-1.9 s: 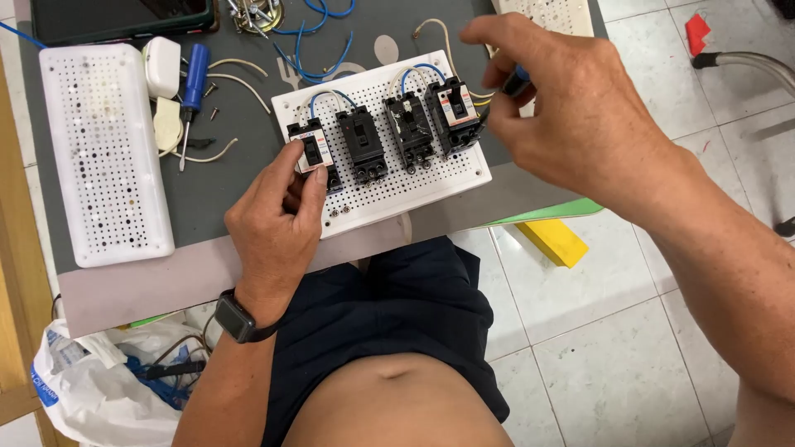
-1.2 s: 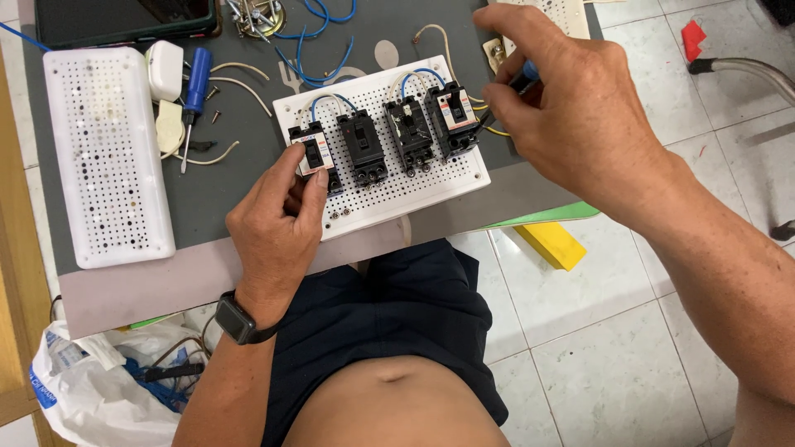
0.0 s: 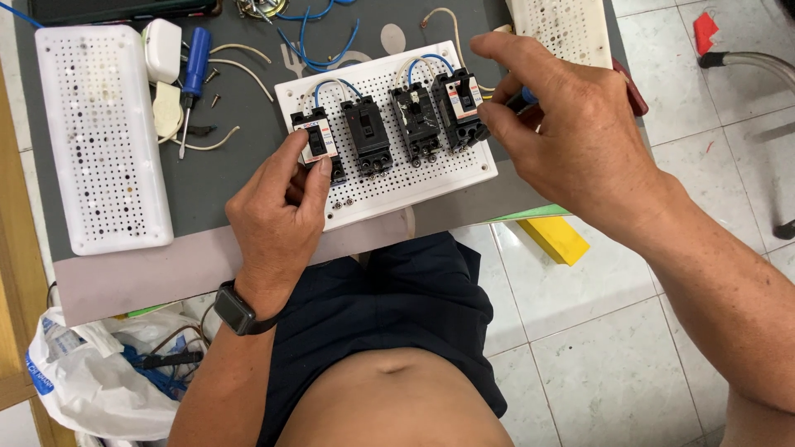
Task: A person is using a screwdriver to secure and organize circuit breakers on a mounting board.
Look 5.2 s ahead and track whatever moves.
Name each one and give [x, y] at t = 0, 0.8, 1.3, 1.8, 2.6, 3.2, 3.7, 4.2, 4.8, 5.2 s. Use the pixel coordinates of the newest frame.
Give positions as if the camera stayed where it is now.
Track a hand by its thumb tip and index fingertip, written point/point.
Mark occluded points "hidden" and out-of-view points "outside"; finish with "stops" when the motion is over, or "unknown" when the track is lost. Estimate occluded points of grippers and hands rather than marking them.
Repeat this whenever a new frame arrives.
white perforated mounting board with four circuit breakers: [386, 135] [386, 135] [387, 137] [386, 138] [386, 136] [381, 139] [380, 140] [393, 137] [420, 141] [417, 149]
long black screwdriver with blue cap: [512, 109] [509, 105] [510, 105] [508, 108] [513, 104] [493, 107] [518, 109] [528, 103] [631, 179] [589, 297]
left hand: [323, 161]/[306, 139] [323, 162]/[306, 137] [323, 161]/[306, 138] [323, 163]/[306, 140] [323, 162]/[306, 139] [319, 161]/[304, 142] [303, 160]/[292, 137] [310, 163]/[297, 137] [360, 159]/[345, 112] [405, 169]/[456, 112]
right hand: [489, 108]/[480, 53] [486, 108]/[469, 57] [486, 108]/[471, 58] [488, 109]/[466, 59] [483, 111]/[484, 72] [485, 114]/[502, 87] [515, 115]/[555, 78] [509, 110]/[540, 81] [658, 176]/[650, 198] [602, 303]/[588, 299]

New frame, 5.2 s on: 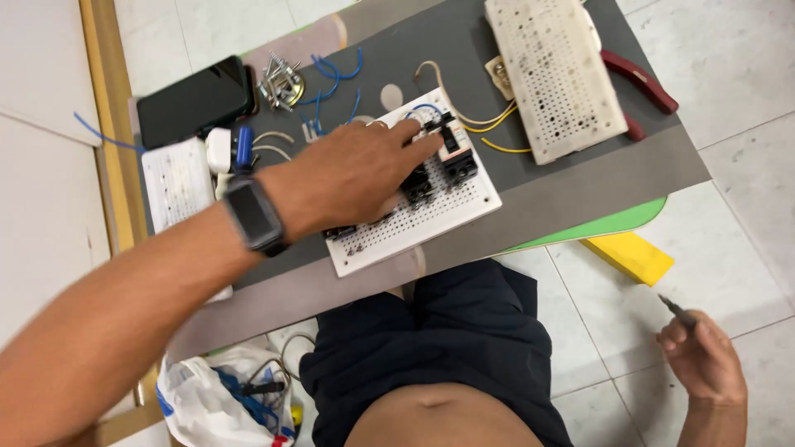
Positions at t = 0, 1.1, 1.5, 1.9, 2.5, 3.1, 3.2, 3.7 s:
white perforated mounting board with four circuit breakers: [404, 184] [377, 181] [368, 180] [373, 176] [379, 178] [336, 191] stops
long black screwdriver with blue cap: [682, 317] [678, 319] [664, 315] [671, 314] [656, 360] [400, 233] [342, 218] [273, 218]
right hand: [701, 325]/[682, 319] [685, 340]/[673, 318] [673, 336]/[667, 319] [683, 333]/[678, 318] [665, 357]/[658, 351] [404, 225]/[419, 213] [349, 192]/[363, 195] [257, 193]/[296, 193]

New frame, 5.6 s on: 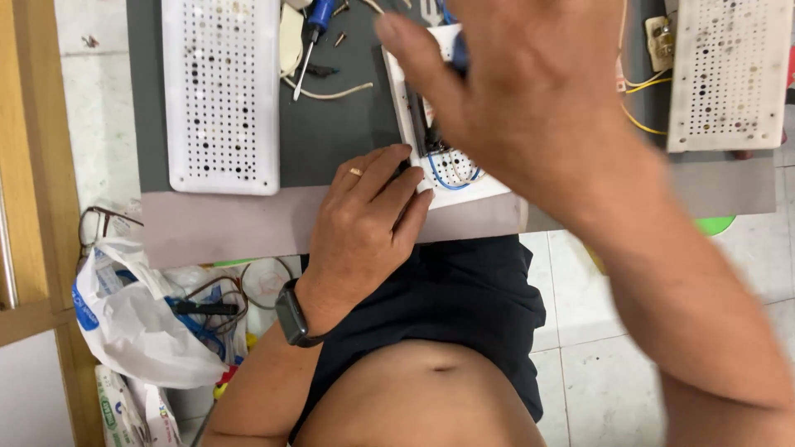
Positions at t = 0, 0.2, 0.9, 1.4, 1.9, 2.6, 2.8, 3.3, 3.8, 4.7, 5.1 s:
long black screwdriver with blue cap: hidden [465, 77] [464, 96] hidden hidden hidden hidden hidden hidden hidden [470, 105]

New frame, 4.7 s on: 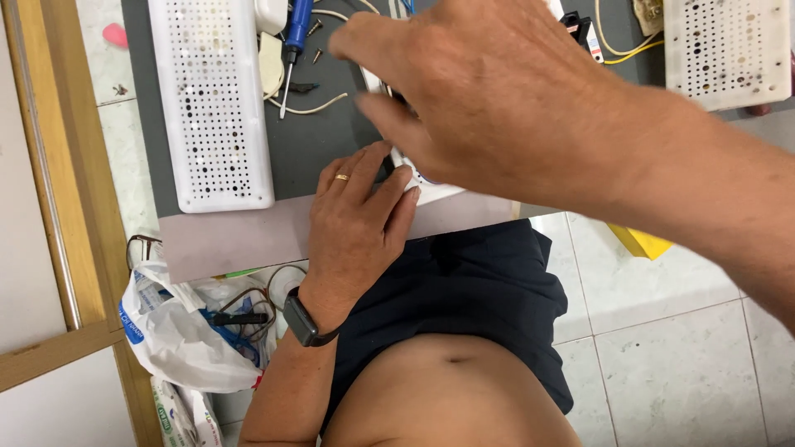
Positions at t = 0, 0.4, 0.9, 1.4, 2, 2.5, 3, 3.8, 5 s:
long black screwdriver with blue cap: hidden [421, 106] [406, 104] [428, 91] [403, 90] [428, 96] [444, 86] [441, 82] [423, 99]
right hand: [387, 76]/[367, 61] [408, 95]/[360, 52] [413, 100]/[356, 61] [385, 91]/[378, 68] [389, 79]/[372, 60] [409, 110]/[414, 83] [415, 105]/[479, 65] [418, 105]/[503, 69] [417, 98]/[371, 65]

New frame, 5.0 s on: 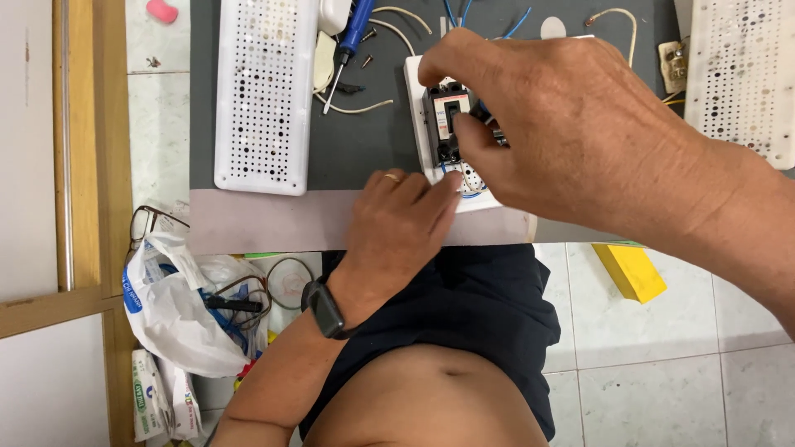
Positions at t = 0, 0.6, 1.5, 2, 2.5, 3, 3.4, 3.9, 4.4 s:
left hand: [451, 184]/[452, 181] [466, 195]/[455, 187] stops
right hand: [475, 112]/[438, 77] [442, 85]/[438, 83] [458, 96]/[435, 67] [476, 109]/[429, 61] [453, 91]/[441, 87] [457, 90]/[453, 83] [449, 107]/[441, 87] [478, 110]/[427, 62] [471, 121]/[419, 80]

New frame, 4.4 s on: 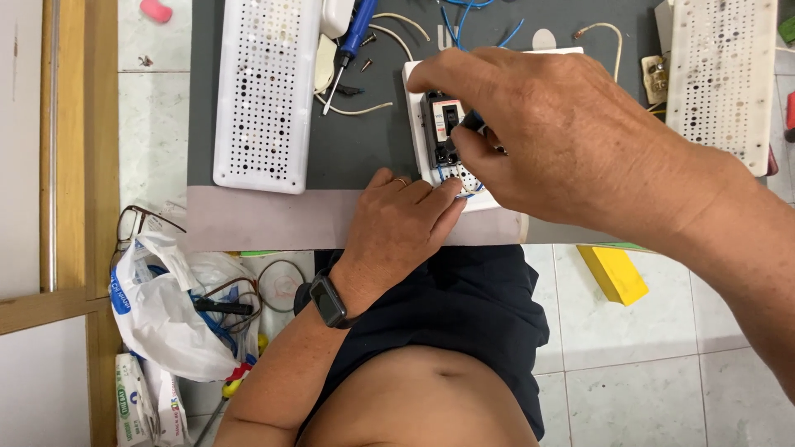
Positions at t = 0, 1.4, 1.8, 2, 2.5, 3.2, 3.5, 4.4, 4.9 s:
long black screwdriver with blue cap: [470, 124] [474, 115] [478, 115] [471, 125] [483, 111] [478, 118] [479, 122] [464, 127] [479, 119]
right hand: [472, 122]/[422, 82] [454, 97]/[440, 87] [453, 94]/[437, 78] [478, 122]/[428, 71] [458, 101]/[436, 75] [466, 113]/[451, 100] [467, 113]/[438, 92] [460, 126]/[423, 87] [447, 97]/[444, 89]

